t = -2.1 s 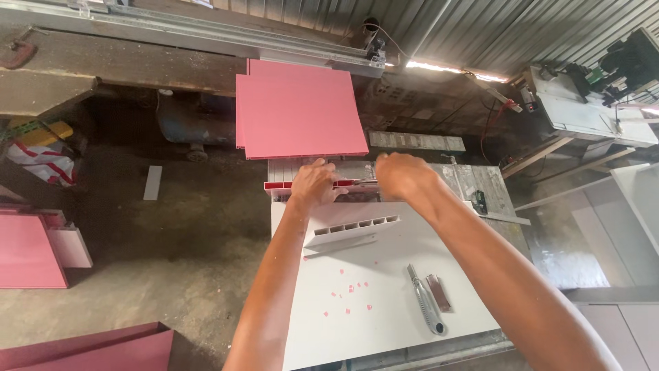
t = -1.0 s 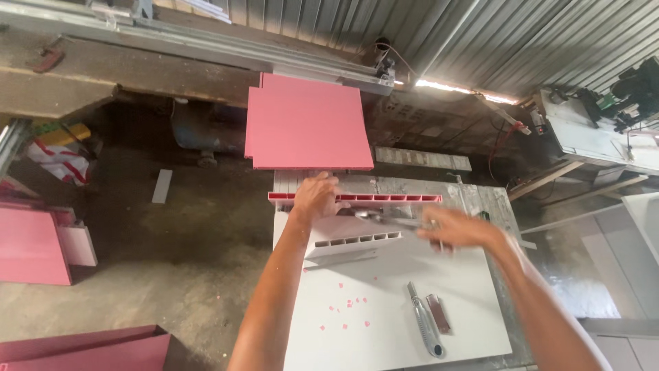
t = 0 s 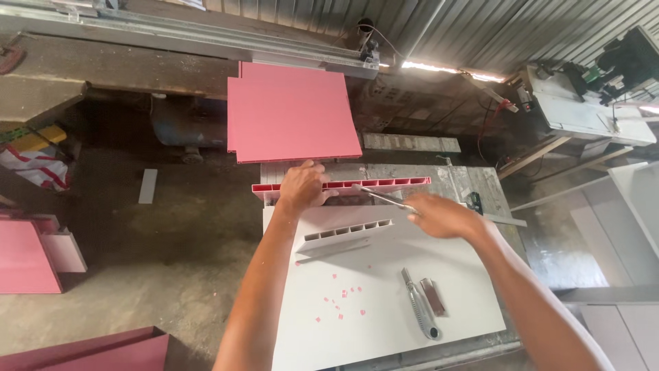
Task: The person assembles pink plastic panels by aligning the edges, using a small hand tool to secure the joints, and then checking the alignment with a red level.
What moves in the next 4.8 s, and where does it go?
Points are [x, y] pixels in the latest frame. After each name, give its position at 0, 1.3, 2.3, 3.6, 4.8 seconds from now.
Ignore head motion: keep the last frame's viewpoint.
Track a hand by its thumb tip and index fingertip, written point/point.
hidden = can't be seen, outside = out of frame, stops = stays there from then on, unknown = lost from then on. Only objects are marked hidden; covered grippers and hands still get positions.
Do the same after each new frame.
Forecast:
metal pliers: [394, 202] [350, 185] hidden [378, 189] hidden
right hand: [411, 216]/[401, 208] [362, 199]/[382, 198] [419, 242]/[416, 242] [410, 199]/[415, 207] [361, 192]/[366, 195]

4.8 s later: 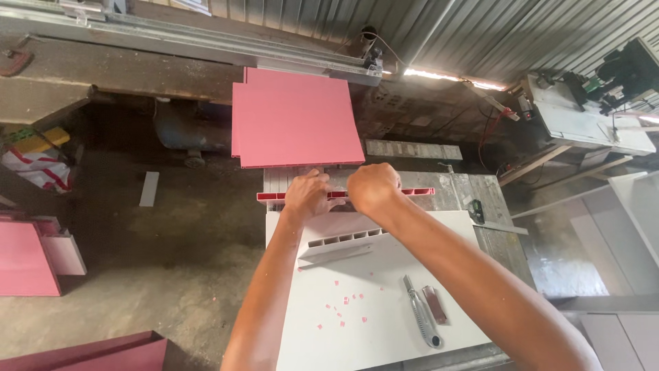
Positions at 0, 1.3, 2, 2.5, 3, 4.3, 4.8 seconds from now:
metal pliers: hidden [391, 199] [359, 315] [359, 309] stops
left hand: [343, 202]/[331, 195] [339, 204]/[329, 196] [338, 181]/[334, 180] [289, 155]/[294, 130] [302, 156]/[301, 156] [337, 162]/[333, 160] [339, 163]/[332, 162]
right hand: [367, 198]/[372, 201] [404, 208]/[422, 212] [361, 336]/[368, 331] [377, 191]/[385, 162] stops

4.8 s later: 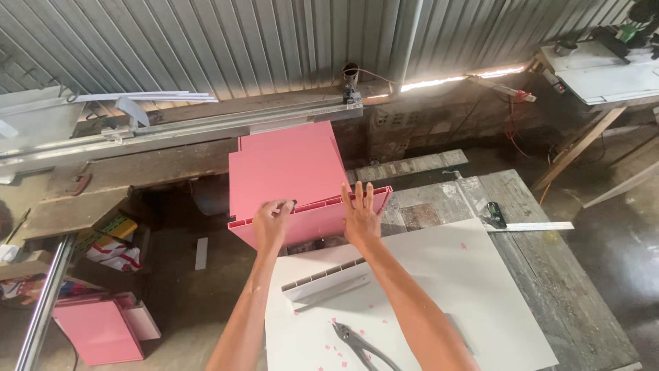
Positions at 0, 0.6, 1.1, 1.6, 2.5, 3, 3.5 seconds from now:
small dark blade: [291, 204] [302, 208] [308, 206] [308, 206] [311, 206] [306, 202] hidden
left hand: [293, 205]/[290, 204] [297, 211]/[298, 206] [300, 207]/[304, 205] [300, 206]/[302, 203] [304, 208]/[306, 205] [301, 205]/[301, 200] [289, 211]/[293, 205]

